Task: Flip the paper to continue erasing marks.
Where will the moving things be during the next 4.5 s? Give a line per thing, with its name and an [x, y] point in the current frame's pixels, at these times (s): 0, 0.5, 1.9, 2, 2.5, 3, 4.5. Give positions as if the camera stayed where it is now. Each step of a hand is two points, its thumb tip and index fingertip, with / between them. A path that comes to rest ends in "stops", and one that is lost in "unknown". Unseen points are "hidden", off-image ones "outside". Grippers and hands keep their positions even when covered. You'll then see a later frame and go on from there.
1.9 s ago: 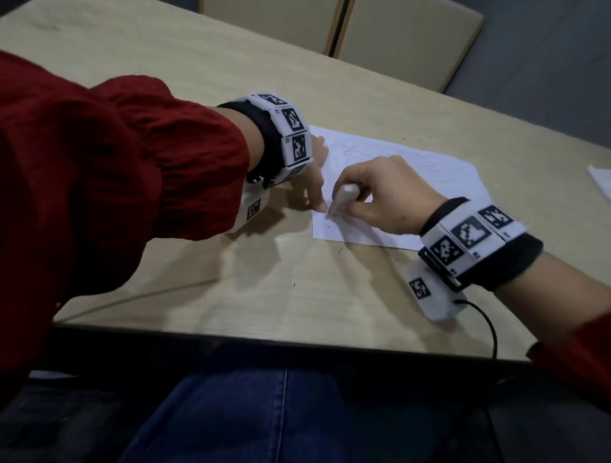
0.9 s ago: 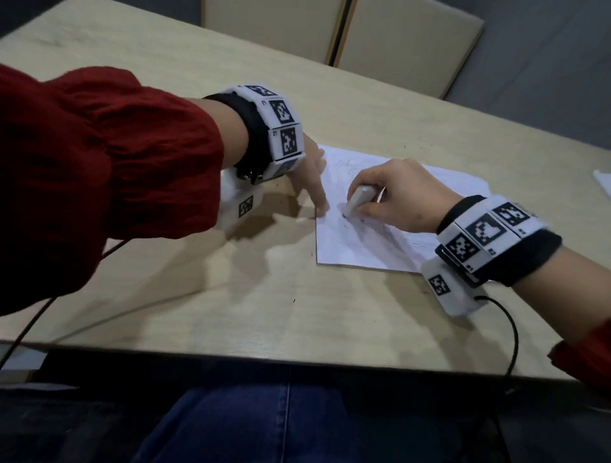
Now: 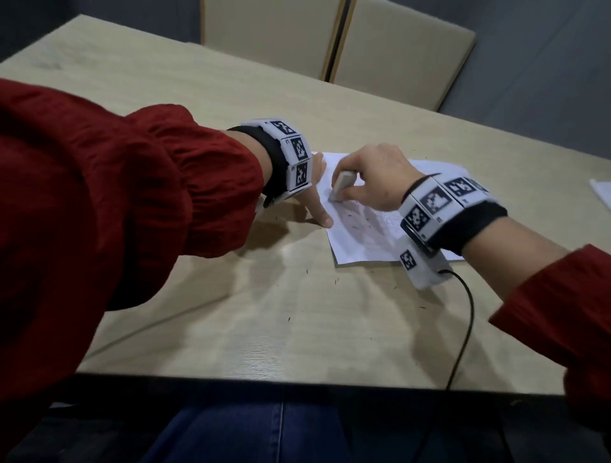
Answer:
white eraser: [342, 185] [341, 168] [371, 200] [362, 201] [386, 254] [359, 201] [380, 237]
left hand: [335, 219]/[309, 177] [329, 222]/[316, 167] [326, 221]/[309, 168] [325, 220]/[308, 167] [327, 218]/[309, 167] [327, 214]/[313, 155] [332, 221]/[313, 160]
right hand: [339, 191]/[337, 187] [341, 164]/[336, 164] [360, 208]/[362, 202] [360, 200]/[358, 203] [378, 258]/[375, 251] [350, 209]/[351, 201] [383, 241]/[378, 244]

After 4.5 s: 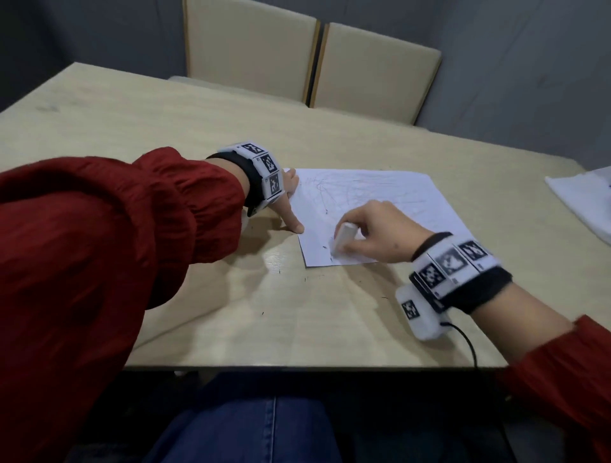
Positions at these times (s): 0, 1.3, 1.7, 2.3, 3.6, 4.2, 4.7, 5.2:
white paper sheet with pencil scribbles: [372, 210] [332, 205] [304, 204] [261, 192] stops
white eraser: [344, 238] [350, 225] [340, 251] [335, 214] [327, 182] [344, 222] [345, 227] [338, 229]
left hand: [304, 228]/[286, 176] [284, 227]/[275, 230] [259, 248]/[257, 258] [276, 246]/[271, 222] [306, 249]/[308, 180] [302, 250]/[308, 179] [303, 248]/[309, 177] [309, 253]/[309, 180]
right hand: [346, 242]/[343, 244] [346, 221]/[357, 224] [338, 253]/[345, 257] [329, 213]/[336, 205] [329, 179]/[322, 177] [348, 217]/[336, 220] [350, 227]/[336, 230] [340, 232]/[328, 233]

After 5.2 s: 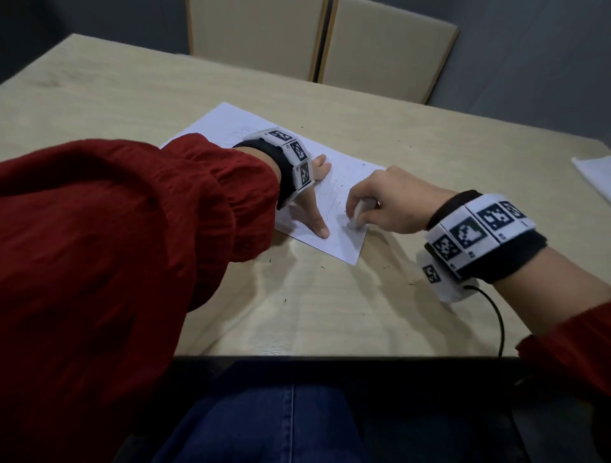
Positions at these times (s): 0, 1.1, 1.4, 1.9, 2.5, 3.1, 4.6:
white eraser: [361, 212] [357, 222] [346, 197] [342, 195] [351, 216] [365, 231] [391, 184]
right hand: [363, 215]/[350, 217] [357, 224]/[344, 224] [343, 201]/[338, 201] [335, 196]/[334, 194] [345, 212]/[341, 213] [359, 227]/[353, 224] [391, 170]/[385, 179]

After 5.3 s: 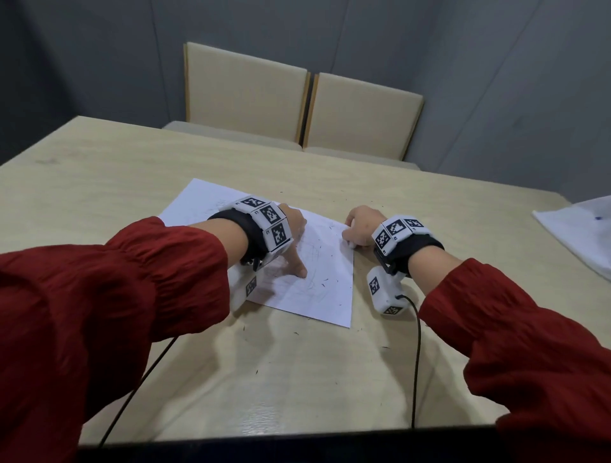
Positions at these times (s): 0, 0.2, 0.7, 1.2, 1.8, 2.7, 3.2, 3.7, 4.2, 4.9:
white paper sheet with pencil scribbles: [252, 246] [256, 230] [267, 141] [286, 110] [297, 97] [344, 129] [361, 177] [356, 231] [349, 262] [345, 264]
white eraser: [351, 239] [357, 208] [395, 123] [430, 118] [400, 119] [435, 150] [440, 128] [359, 191] [333, 238] [298, 224]
left hand: [306, 275]/[290, 239] [303, 235]/[299, 194] [332, 126]/[329, 57] [273, 25]/[275, 32] [231, 16]/[235, 19] [247, 29]/[244, 28] [281, 118]/[272, 106] [281, 191]/[303, 170] [285, 252]/[280, 219] [290, 276]/[267, 246]
right hand: [352, 234]/[348, 237] [355, 211]/[349, 209] [385, 123]/[381, 119] [421, 125]/[414, 99] [393, 43]/[376, 85] [399, 155]/[404, 156] [405, 134]/[414, 123] [356, 193]/[351, 189] [339, 235]/[332, 240] [294, 225]/[303, 233]

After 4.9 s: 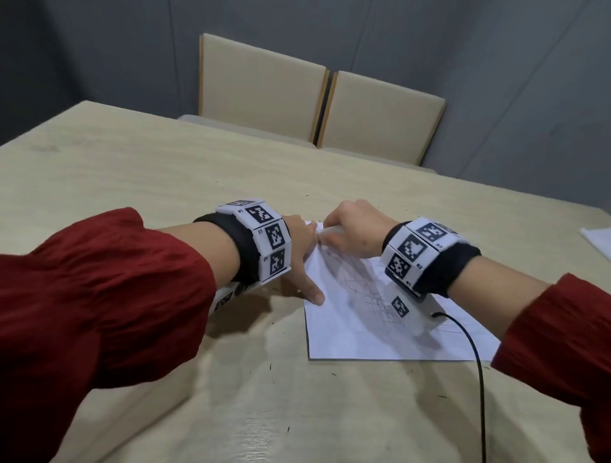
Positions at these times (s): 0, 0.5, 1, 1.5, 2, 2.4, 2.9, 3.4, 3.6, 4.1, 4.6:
left hand: [320, 296]/[294, 258] [326, 307]/[288, 263] [326, 304]/[298, 255] [326, 304]/[305, 244] [324, 304]/[299, 245] [326, 303]/[297, 256] [325, 303]/[289, 261] [325, 306]/[291, 259] [323, 304]/[288, 263] [328, 304]/[298, 255] [326, 305]/[301, 252]
right hand: [324, 234]/[335, 245] [328, 233]/[337, 242] [324, 233]/[342, 243] [324, 229]/[335, 241] [328, 231]/[341, 242] [328, 239]/[344, 246] [340, 225]/[351, 235] [334, 238]/[346, 245] [340, 236]/[352, 246] [328, 231]/[335, 239] [326, 231]/[334, 240]

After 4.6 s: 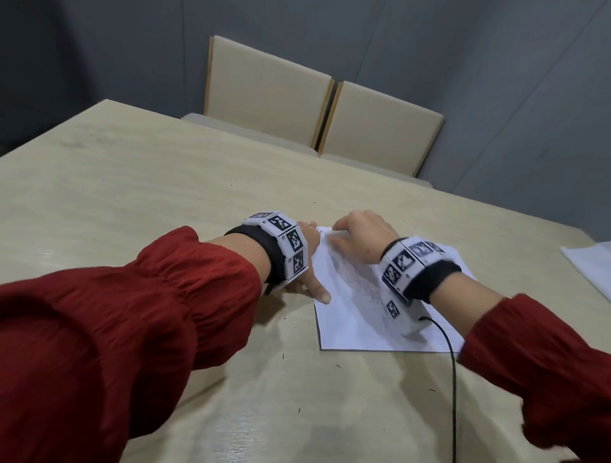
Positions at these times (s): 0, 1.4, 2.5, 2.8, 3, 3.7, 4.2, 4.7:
white paper sheet with pencil scribbles: [393, 288] [387, 294] [399, 103] [398, 92] [385, 78] [302, 99] [332, 230] [302, 272]
white eraser: [336, 236] [389, 263] [415, 234] [431, 222] [435, 218] [429, 241] [426, 277] [397, 296]
left hand: [332, 304]/[308, 256] [342, 270]/[322, 231] [327, 180]/[316, 181] [300, 205]/[302, 181] [333, 190]/[319, 169] [322, 205]/[304, 190] [214, 218]/[195, 194] [212, 237]/[207, 201]
right hand: [333, 238]/[339, 246] [378, 260]/[391, 271] [415, 226]/[404, 230] [428, 218]/[425, 218] [434, 217]/[429, 211] [421, 229]/[414, 240] [420, 281]/[422, 269] [391, 294]/[394, 300]

